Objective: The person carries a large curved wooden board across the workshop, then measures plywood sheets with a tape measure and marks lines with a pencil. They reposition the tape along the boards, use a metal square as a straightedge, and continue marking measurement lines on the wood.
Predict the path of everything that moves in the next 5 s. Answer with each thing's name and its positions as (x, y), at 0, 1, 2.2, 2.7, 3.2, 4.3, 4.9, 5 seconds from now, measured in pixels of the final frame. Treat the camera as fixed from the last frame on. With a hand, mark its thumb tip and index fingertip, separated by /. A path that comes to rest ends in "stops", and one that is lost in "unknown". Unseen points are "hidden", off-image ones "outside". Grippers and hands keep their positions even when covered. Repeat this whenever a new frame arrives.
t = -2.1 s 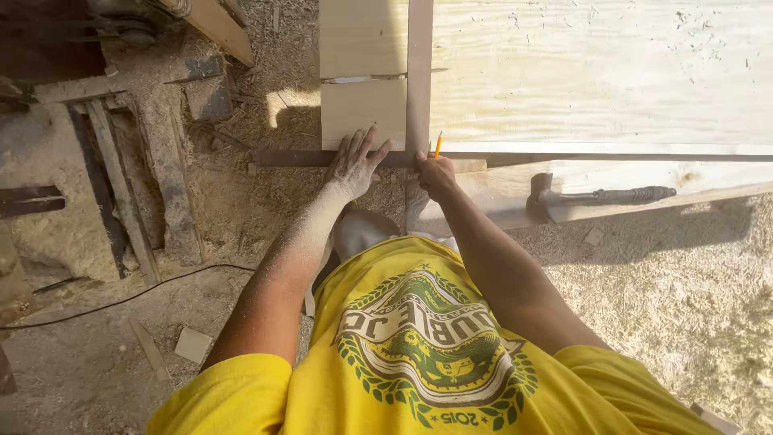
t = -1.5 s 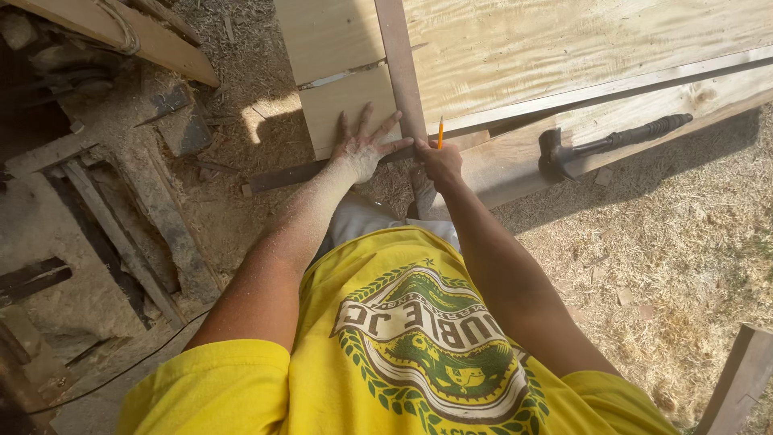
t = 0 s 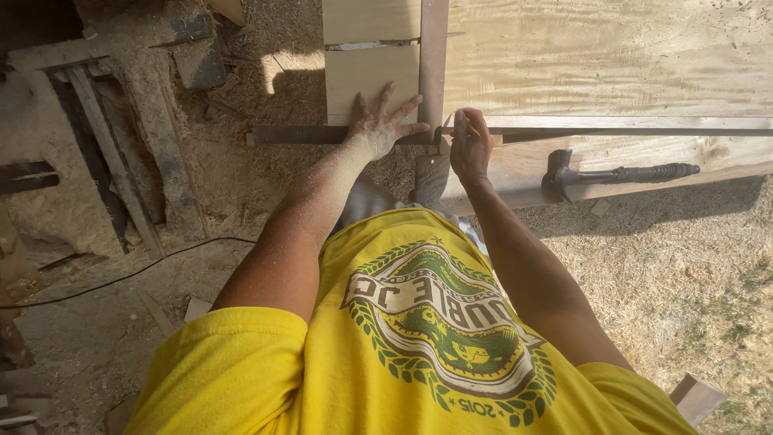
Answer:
metal carpenter's square: (431, 82) (430, 78) (433, 74) (430, 83) (429, 86) (476, 109) (569, 129) (558, 180)
orange pencil: (459, 130) (476, 75) outside (454, 32) (445, 130) (494, 132) hidden hidden
left hand: (392, 128)/(439, 122) (392, 131)/(436, 124) (402, 143)/(438, 124) (395, 137)/(438, 124) (392, 135)/(438, 122) (410, 185)/(423, 175) (399, 153)/(400, 149) (397, 155)/(397, 154)
right hand: (455, 97)/(455, 102) (467, 49)/(467, 41) outside (447, 29)/(447, 4) (447, 135)/(444, 122) (456, 142)/(470, 136) (476, 175)/(469, 167) (479, 188)/(472, 178)

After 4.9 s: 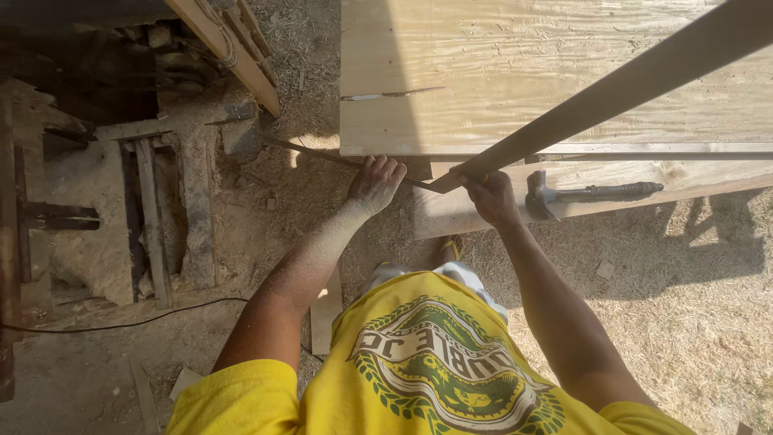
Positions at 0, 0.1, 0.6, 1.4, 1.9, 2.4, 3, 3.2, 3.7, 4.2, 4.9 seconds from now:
metal carpenter's square: (531, 137) (530, 175) (517, 211) (599, 230) (659, 251) (670, 246) (727, 224) (747, 215) outside (566, 147) (497, 135)
left hand: (396, 173)/(397, 171) (395, 172)/(394, 171) (385, 164)/(387, 168) (457, 168)/(458, 178) (499, 178)/(501, 187) (508, 161)/(518, 167) (580, 125)/(592, 123) (597, 115)/(604, 118) (609, 184)/(613, 181) (509, 217)/(507, 202) (465, 196)/(463, 180)
right hand: (461, 177)/(454, 171) (463, 183)/(456, 175) (465, 193)/(461, 189) (565, 198)/(561, 201) (618, 213)/(616, 216) (652, 200)/(641, 194) (714, 178)/(714, 165) (732, 161)/(729, 159) (741, 192)/(743, 192) (565, 147)/(560, 148) (492, 155)/(507, 159)

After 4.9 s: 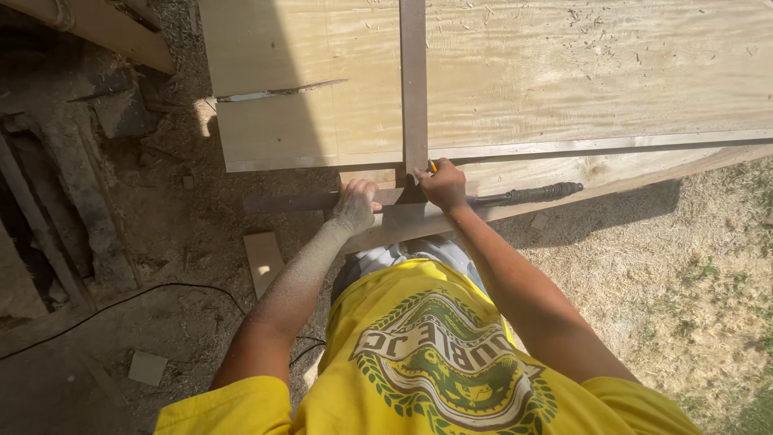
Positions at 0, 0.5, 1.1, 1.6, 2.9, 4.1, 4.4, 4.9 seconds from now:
left hand: (384, 203)/(381, 185) (388, 194)/(393, 153) (378, 185)/(414, 146) (373, 189)/(414, 151) (368, 191)/(410, 151) (375, 194)/(410, 155) (373, 195)/(410, 153) (367, 185)/(410, 153)
right hand: (409, 161)/(427, 162) (410, 155)/(408, 163) (413, 146)/(411, 159) (414, 150)/(417, 165) (415, 147)/(417, 164) (415, 156)/(417, 171) stops

